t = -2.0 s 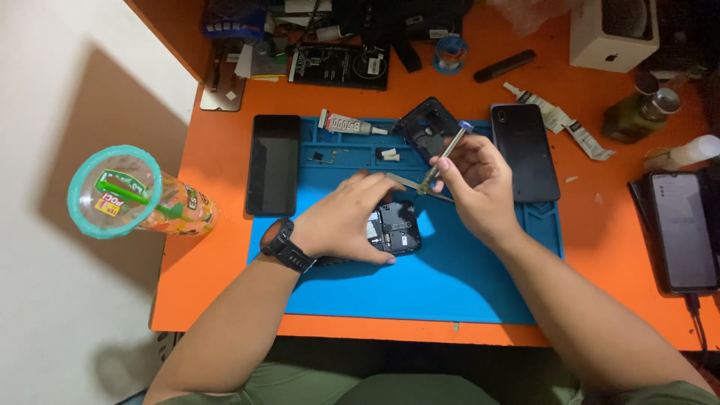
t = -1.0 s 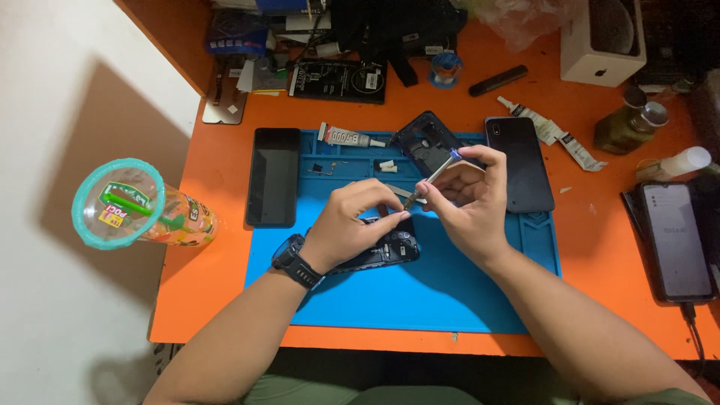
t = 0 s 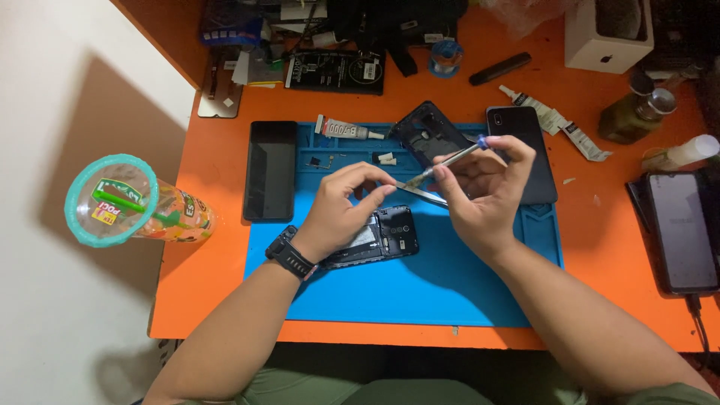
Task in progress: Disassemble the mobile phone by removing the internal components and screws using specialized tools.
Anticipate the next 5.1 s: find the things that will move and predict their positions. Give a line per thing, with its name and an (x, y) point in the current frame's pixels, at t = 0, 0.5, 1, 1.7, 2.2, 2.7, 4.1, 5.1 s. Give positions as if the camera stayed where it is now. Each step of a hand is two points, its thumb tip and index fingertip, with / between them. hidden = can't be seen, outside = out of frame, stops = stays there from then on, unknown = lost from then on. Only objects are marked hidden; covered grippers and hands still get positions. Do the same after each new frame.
silver screwdriver with blue cap: (446, 163) (446, 173) (440, 175) (443, 181) (427, 184) (421, 186) (415, 183) (407, 185)
left hand: (391, 187)/(394, 185) (385, 179)/(389, 185) (385, 180)/(390, 188) (395, 234)/(396, 213) (398, 243)/(390, 226) (393, 243)/(392, 224) (391, 247)/(388, 229) (392, 245)/(389, 230)
right hand: (437, 168)/(487, 135) (441, 176)/(481, 155) (438, 179)/(477, 164) (433, 183)/(481, 158) (421, 190)/(442, 165) (417, 190)/(434, 162) (407, 194)/(413, 163) (403, 197)/(400, 167)

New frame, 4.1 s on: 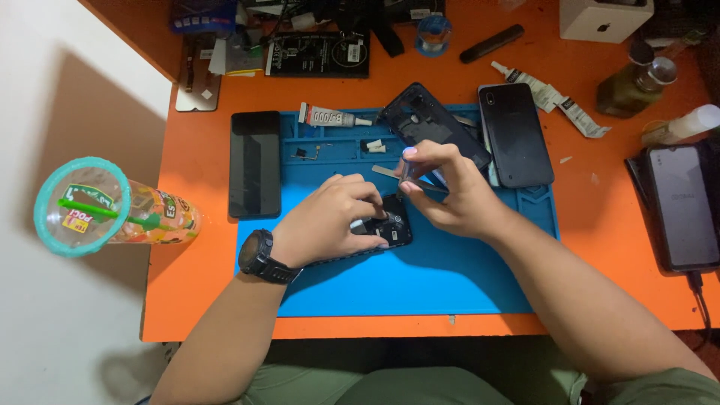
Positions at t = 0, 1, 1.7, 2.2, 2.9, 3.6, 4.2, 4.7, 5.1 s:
silver screwdriver with blue cap: (405, 172) (397, 175) (414, 173) (422, 166) (418, 163) (419, 163) (420, 161) (425, 162) (432, 161)
left hand: (384, 239)/(380, 221) (385, 237)/(381, 222) (390, 199)/(393, 196) (391, 191)/(395, 190) (392, 181)/(395, 182) (396, 190)/(394, 187) (390, 182)/(395, 183) (384, 172)/(389, 178) (380, 170)/(386, 176)
right hand: (398, 184)/(401, 152) (394, 187)/(389, 157) (399, 184)/(435, 142) (403, 180)/(444, 133) (407, 177)/(432, 141) (407, 185)/(437, 143) (408, 178)/(436, 138) (412, 174)/(448, 140) (415, 172)/(463, 145)

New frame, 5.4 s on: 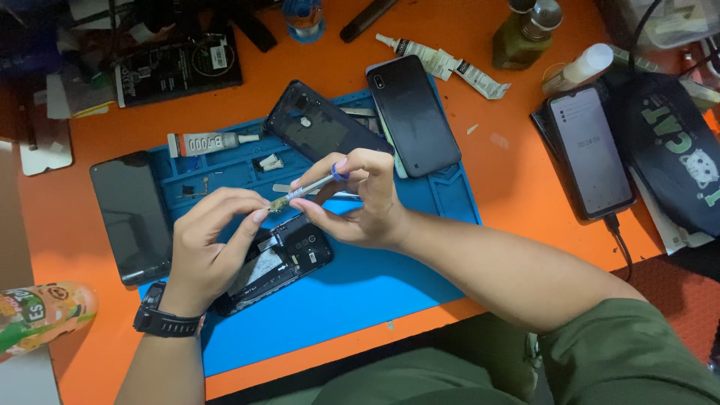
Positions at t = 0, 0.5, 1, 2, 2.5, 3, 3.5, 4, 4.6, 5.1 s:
opened black phone body: (272, 266) (272, 266) (272, 266) (268, 259) (265, 257) (265, 256) (263, 257) (260, 257) (257, 259) (252, 261)
silver screwdriver with blue cap: (307, 188) (307, 187) (305, 186) (302, 186) (279, 202) (274, 205) (261, 218) (258, 214) stops
left hand: (259, 209)/(270, 212) (263, 211)/(272, 215) (261, 206)/(269, 209) (295, 264)/(265, 201) (287, 258)/(266, 225) (286, 256)/(259, 228) stops
right hand: (294, 204)/(332, 165) (296, 203)/(333, 162) (294, 195)/(307, 156) (293, 196)/(304, 145) (279, 212)/(276, 175) (280, 214)/(271, 179) (275, 226)/(249, 202) (264, 217)/(242, 191) (259, 222)/(234, 190) (263, 220)/(242, 192)

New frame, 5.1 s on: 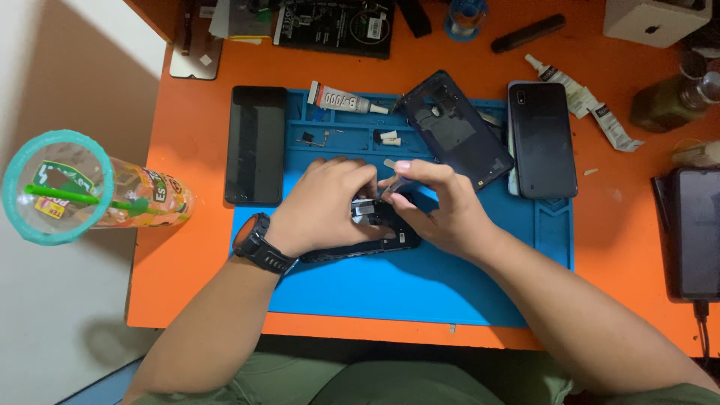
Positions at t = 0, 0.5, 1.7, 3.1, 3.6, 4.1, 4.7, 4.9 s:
silver screwdriver with blue cap: (393, 187) (397, 179) (431, 159) (433, 169) (428, 172) (428, 183) (398, 211) (394, 210)
left hand: (391, 235)/(371, 200) (394, 224)/(375, 195) (386, 178)/(398, 178) (388, 187)/(394, 190) (385, 189)/(389, 189) (384, 267)/(399, 190) (374, 244)/(390, 174) (376, 244)/(390, 174)
right hand: (389, 195)/(393, 163) (394, 189)/(409, 142) (414, 177)/(465, 117) (413, 184)/(465, 133) (414, 185)/(465, 139) (412, 192)/(451, 155) (394, 222)/(402, 192) (391, 221)/(398, 192)

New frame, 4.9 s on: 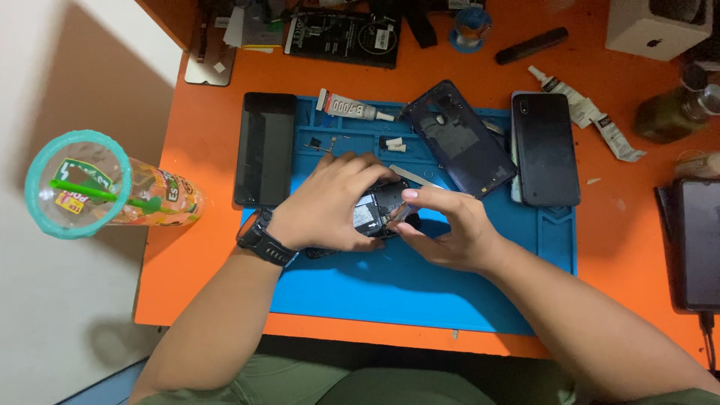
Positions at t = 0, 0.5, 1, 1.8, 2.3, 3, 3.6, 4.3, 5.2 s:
silver screwdriver with blue cap: (398, 211) (394, 214) (390, 213) (391, 219) (386, 224) (390, 198) (382, 188) (379, 195) (379, 196)
metal tweezers: (428, 185) (428, 185) (428, 185) (428, 185) (428, 185) (428, 185) (440, 162) hidden (428, 186)
left hand: (379, 245)/(394, 178) (381, 247)/(394, 178) (382, 247)/(393, 179) (382, 246)/(393, 180) (380, 247)/(395, 178) (402, 210)/(393, 209) (396, 201)/(387, 201) (391, 207)/(383, 205) (394, 213)/(378, 205)
right hand: (395, 223)/(401, 194) (393, 223)/(390, 194) (400, 219)/(384, 196) (394, 233)/(386, 204) (391, 235)/(373, 214) (428, 179)/(413, 152) (443, 176)/(438, 169) (469, 398)/(446, 395) (439, 193)/(430, 186)

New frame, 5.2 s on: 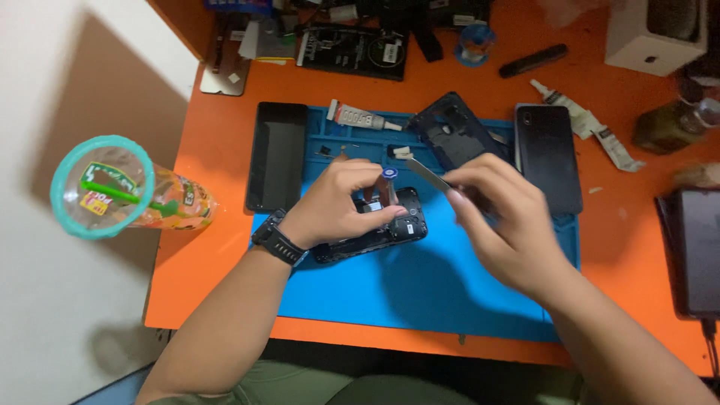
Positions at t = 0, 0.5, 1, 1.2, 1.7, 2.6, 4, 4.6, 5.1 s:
silver screwdriver with blue cap: (389, 196) (397, 193) (407, 195) (413, 187) (459, 176) (479, 178) (420, 197) (409, 209) (409, 212)
left hand: (404, 213)/(388, 205) (402, 206)/(395, 206) (413, 205)/(408, 199) (419, 206)/(415, 188) (412, 202)/(408, 192) (408, 185)/(417, 183) (402, 246)/(411, 180) (406, 253)/(409, 179) (400, 256)/(414, 189)
right hand: (450, 192)/(440, 185) (422, 193)/(423, 165) (407, 217)/(424, 156) (408, 213)/(434, 150) (439, 191)/(501, 139) (452, 186)/(529, 145) (416, 209)/(423, 170) (414, 217)/(405, 190) (410, 219)/(406, 193)

